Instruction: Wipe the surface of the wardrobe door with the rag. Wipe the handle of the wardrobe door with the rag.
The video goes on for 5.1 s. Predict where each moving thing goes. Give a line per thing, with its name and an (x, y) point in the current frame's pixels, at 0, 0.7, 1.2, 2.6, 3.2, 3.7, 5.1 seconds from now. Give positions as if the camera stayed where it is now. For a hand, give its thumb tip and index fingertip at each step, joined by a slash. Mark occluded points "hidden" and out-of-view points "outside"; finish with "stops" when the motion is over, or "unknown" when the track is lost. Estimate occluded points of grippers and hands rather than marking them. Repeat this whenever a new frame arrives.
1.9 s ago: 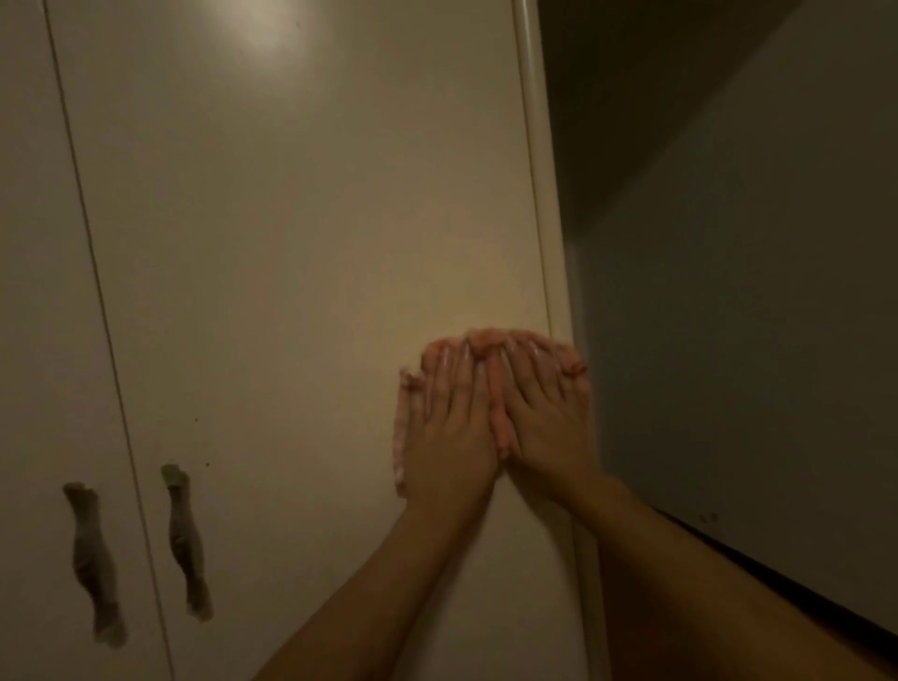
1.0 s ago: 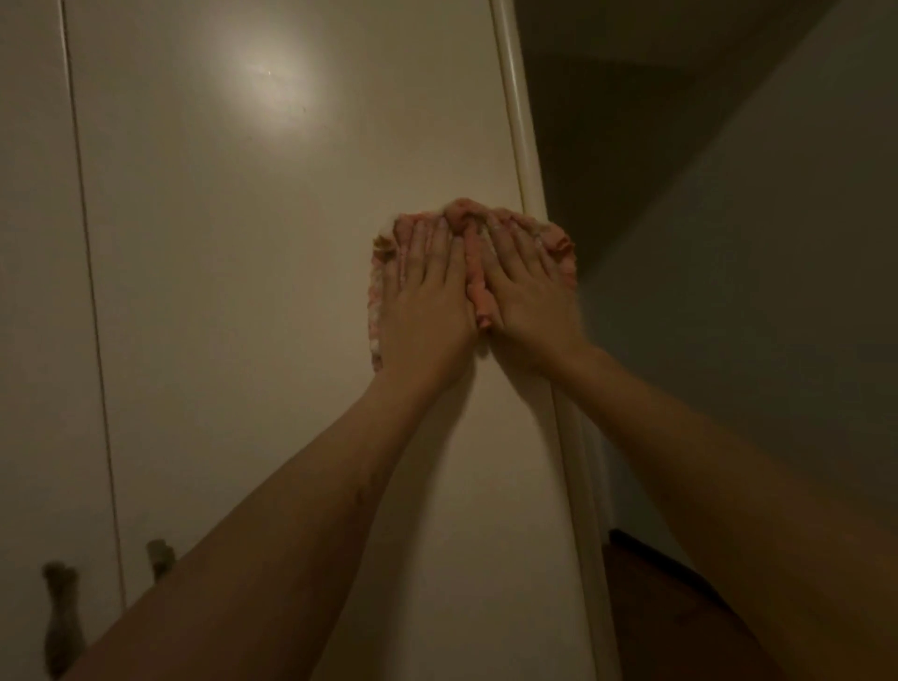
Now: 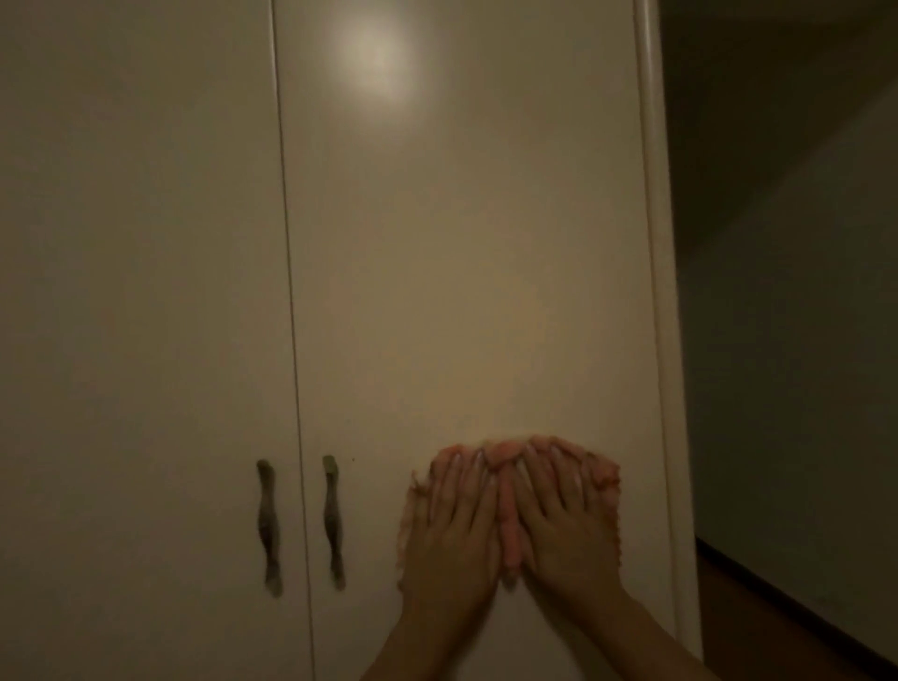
pink and white rag: (509, 513) (338, 300) (304, 396) (240, 386) (254, 493) (255, 512) (248, 468)
left hand: (491, 535)/(486, 472) (318, 315)/(313, 261) (267, 427)/(267, 368) (220, 402)/(217, 360) (239, 470)/(262, 479) (239, 479)/(260, 481) (223, 437)/(233, 448)
right hand: (515, 528)/(514, 458) (346, 314)/(360, 259) (333, 421)/(330, 364) (269, 392)/(262, 366) (258, 459)/(254, 473) (266, 472)/(247, 489) (253, 430)/(228, 435)

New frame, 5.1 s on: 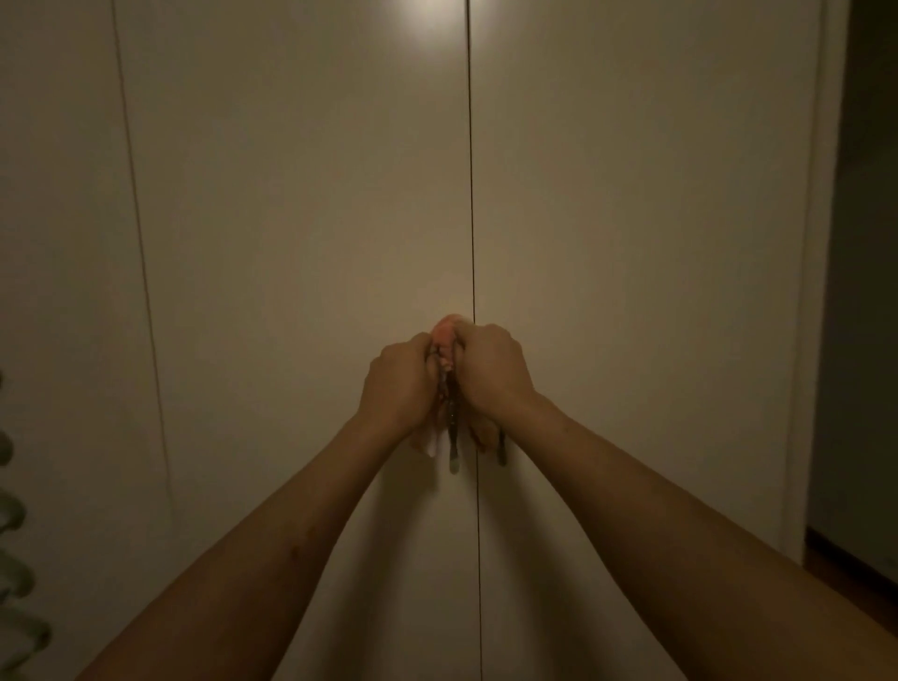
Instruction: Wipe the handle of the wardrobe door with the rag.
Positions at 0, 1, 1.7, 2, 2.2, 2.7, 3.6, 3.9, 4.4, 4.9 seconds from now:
pink and white rag: (448, 372) (552, 389) (566, 483) (660, 482) (726, 478) (768, 483) (507, 528) (543, 523) (739, 518) (762, 524)
left hand: (430, 347)/(432, 356) (538, 368)/(559, 376) (560, 470)/(574, 483) (657, 466)/(670, 476) (725, 455)/(734, 466) (767, 462)/(773, 476) (503, 514)/(524, 513) (539, 508)/(557, 517) (748, 488)/(749, 498) (767, 502)/(779, 507)
right hand: (453, 343)/(431, 346) (558, 364)/(537, 358) (574, 462)/(551, 456) (667, 458)/(640, 456) (730, 455)/(708, 455) (772, 464)/(750, 468) (513, 510)/(496, 498) (547, 505)/(530, 489) (738, 493)/(719, 485) (763, 502)/(748, 482)

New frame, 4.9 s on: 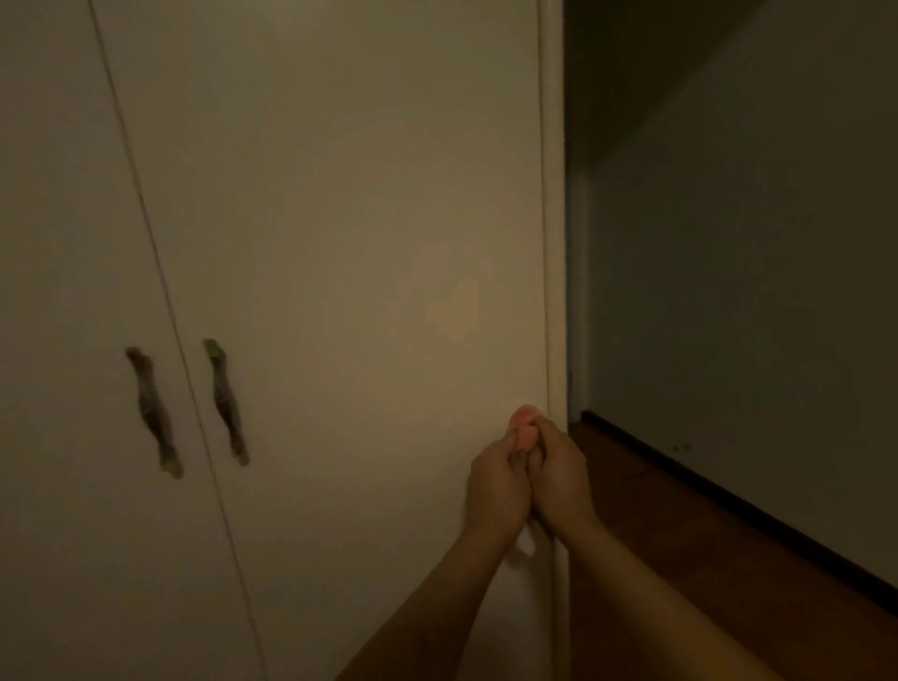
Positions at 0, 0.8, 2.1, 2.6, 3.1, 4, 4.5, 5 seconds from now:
pink and white rag: (526, 461) (257, 536) outside outside outside outside outside outside
left hand: (525, 441)/(540, 442) (249, 510)/(273, 499) outside outside outside outside outside outside
right hand: (528, 439)/(520, 422) (258, 504)/(254, 483) outside outside outside outside outside outside

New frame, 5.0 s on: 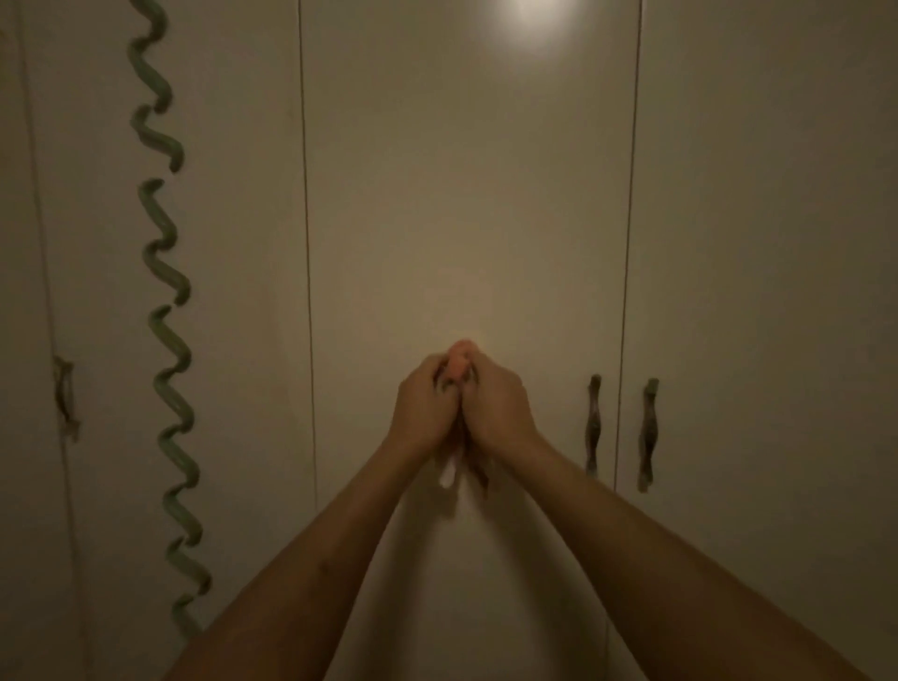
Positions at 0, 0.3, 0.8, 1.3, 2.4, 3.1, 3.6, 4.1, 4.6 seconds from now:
pink and white rag: (460, 399) (468, 517) (457, 474) (513, 319) (527, 395) (629, 272) (861, 286) outside outside
left hand: (457, 380)/(463, 366) (468, 495)/(477, 472) (459, 449)/(469, 435) (515, 292)/(515, 291) (531, 361)/(529, 358) (627, 244)/(622, 244) (867, 258)/(860, 251) outside outside
right hand: (463, 376)/(449, 372) (471, 488)/(457, 476) (460, 442)/(449, 445) (529, 295)/(505, 289) (532, 362)/(515, 357) (649, 257)/(637, 235) (884, 274)/(867, 243) outside outside

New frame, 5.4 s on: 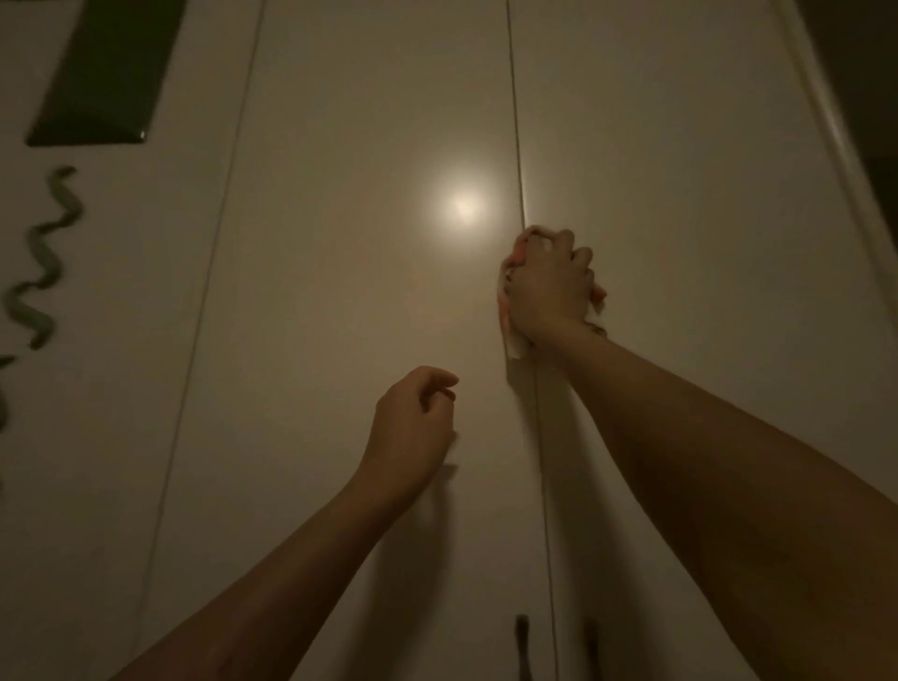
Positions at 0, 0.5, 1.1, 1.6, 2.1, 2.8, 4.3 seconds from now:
pink and white rag: (540, 288) (319, 304) (313, 303) (553, 287) (787, 293) (788, 380) outside
left hand: (435, 393)/(459, 378) (250, 399)/(276, 385) (221, 406)/(247, 390) (445, 383)/(467, 369) (671, 373)/(685, 359) (708, 422)/(719, 405) outside
right hand: (525, 268)/(533, 248) (286, 297)/(298, 263) (280, 284)/(293, 263) (544, 260)/(547, 240) (785, 264)/(785, 251) (772, 362)/(771, 324) outside

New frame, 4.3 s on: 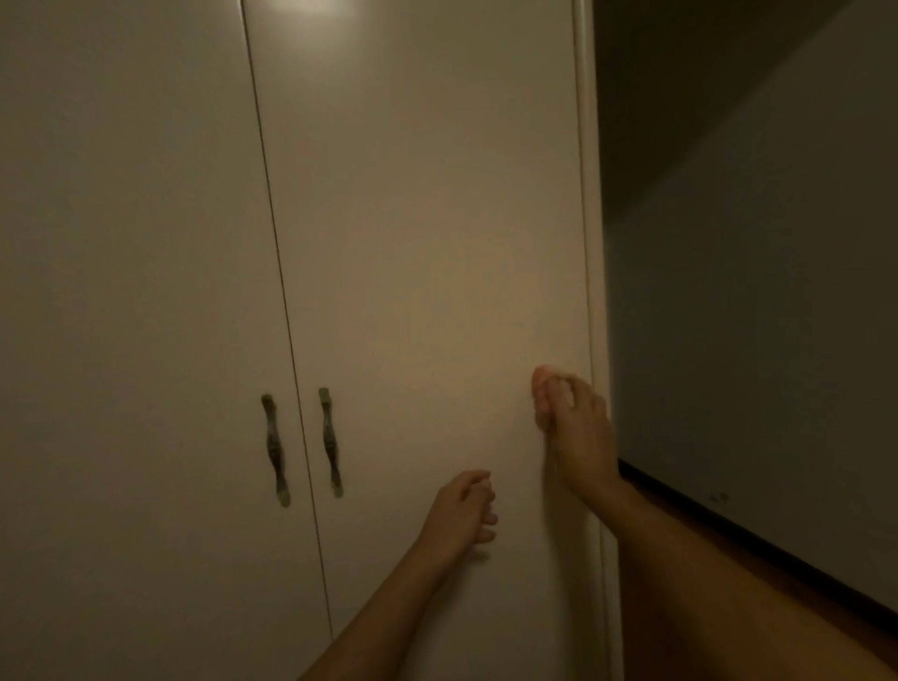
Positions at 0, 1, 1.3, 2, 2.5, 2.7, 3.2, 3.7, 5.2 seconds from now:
pink and white rag: (560, 409) (495, 514) (501, 376) (425, 474) (322, 311) (269, 314) (160, 414) (194, 556) (416, 398)
left hand: (488, 483)/(497, 477) (390, 501)/(409, 505) (371, 487)/(390, 491) (323, 492)/(344, 498) (223, 484)/(249, 490) (201, 490)/(227, 494) (122, 533)/(153, 527) (76, 563)/(94, 567) (261, 482)/(272, 465)
right hand: (549, 414)/(545, 374) (495, 542)/(476, 519) (502, 393)/(478, 354) (428, 490)/(408, 462) (314, 311)/(304, 285) (260, 308)/(254, 283) (161, 422)/(136, 386) (166, 586)/(164, 571) (417, 377)/(408, 333)

